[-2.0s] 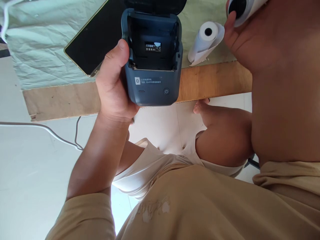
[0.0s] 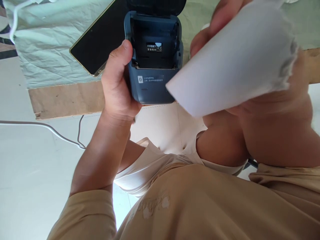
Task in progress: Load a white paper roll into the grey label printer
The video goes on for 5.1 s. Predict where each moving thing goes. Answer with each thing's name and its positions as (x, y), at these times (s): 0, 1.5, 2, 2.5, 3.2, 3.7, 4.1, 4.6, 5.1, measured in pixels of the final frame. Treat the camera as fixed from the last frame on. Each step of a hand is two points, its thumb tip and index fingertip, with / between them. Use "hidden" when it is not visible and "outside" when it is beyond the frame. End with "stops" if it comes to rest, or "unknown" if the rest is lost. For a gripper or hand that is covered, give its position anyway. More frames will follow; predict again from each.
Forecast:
grey label printer: (153, 59) (159, 63) (165, 59) (164, 64) (163, 67) (165, 67) (163, 65) (163, 60) (164, 62)
white paper roll with wide black core: hidden (161, 66) (167, 71) (163, 97) (163, 98) (164, 98) (162, 96) (161, 89) (166, 63)
left hand: (110, 24)/(154, 40) (156, 76)/(154, 30) (152, 86)/(147, 42) (146, 57)/(157, 43) (149, 71)/(157, 50) (147, 39)/(165, 30) (137, 52)/(159, 36) (137, 40)/(153, 53) (129, 43)/(154, 43)

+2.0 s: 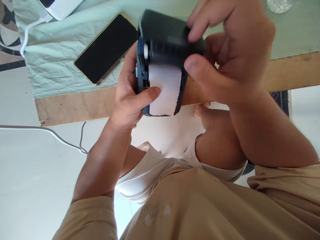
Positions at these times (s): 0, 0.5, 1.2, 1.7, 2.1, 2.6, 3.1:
grey label printer: (162, 70) (161, 75) (161, 78) (163, 77) (160, 76) (160, 71) (161, 73)
white paper roll with wide black core: (165, 80) (162, 104) (161, 106) (162, 105) (160, 104) (159, 97) (164, 73)
left hand: (151, 94)/(146, 54) (145, 70)/(155, 55) (148, 82)/(155, 62) (145, 56)/(161, 45) (136, 67)/(156, 51) (137, 54)/(151, 65) (129, 57)/(151, 57)
right hand: (190, 59)/(180, 43) (168, 86)/(162, 53) (166, 88)/(161, 51) (168, 89)/(163, 54) (164, 90)/(158, 46) (167, 85)/(162, 35) (209, 21)/(203, 24)

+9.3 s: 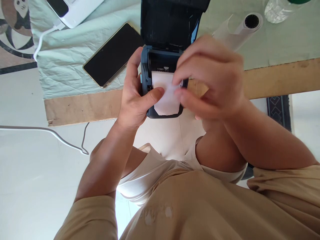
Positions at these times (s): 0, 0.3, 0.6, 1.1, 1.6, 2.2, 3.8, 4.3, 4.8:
grey label printer: (164, 79) (167, 81) (167, 76) (166, 79) (164, 79) (164, 80) (167, 78) (165, 83) (157, 78)
white paper roll with narrow core: (165, 85) (171, 89) (169, 92) (170, 104) (168, 104) (168, 105) (170, 78) (177, 82) (213, 42)
left hand: (159, 94)/(149, 51) (161, 108)/(153, 50) (165, 104)/(154, 57) (162, 108)/(148, 47) (157, 94)/(146, 49) (156, 94)/(145, 50) (146, 84)/(153, 42) (151, 71)/(161, 52) (129, 54)/(151, 49)
right hand: (177, 98)/(178, 90) (209, 31)/(197, 8) (189, 85)/(187, 63) (176, 90)/(172, 50) (174, 94)/(167, 53) (171, 95)/(166, 50) unknown

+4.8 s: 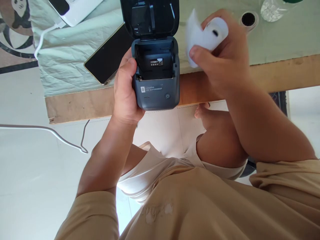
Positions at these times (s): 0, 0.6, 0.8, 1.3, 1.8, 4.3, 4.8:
white paper roll with narrow core: (209, 39) (194, 56) stops
white paper roll with wide black core: (248, 21) (248, 21) (241, 22) (236, 24) (237, 27) (166, 95) (160, 90)
left hand: (130, 50)/(151, 46) (128, 54)/(145, 45) (130, 55)/(146, 45) (131, 55)/(149, 48) (131, 61)/(147, 48) (178, 116)/(170, 76) (154, 95)/(131, 78)
right hand: (191, 52)/(202, 42) (257, 24)/outside (239, 50)/(239, 7) (228, 51)/(231, 20) (231, 50)/(229, 26) (180, 88)/(185, 86) unknown

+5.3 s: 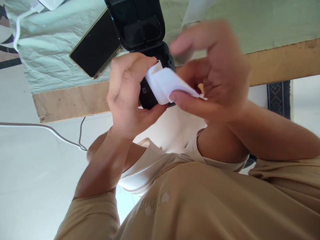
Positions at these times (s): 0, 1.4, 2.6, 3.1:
white paper roll with wide black core: (159, 84) (170, 90) (170, 70) (175, 74)
right hand: (173, 95)/(166, 58) (176, 100)/(170, 86) (173, 76)/(155, 65) (173, 90)/(155, 64)

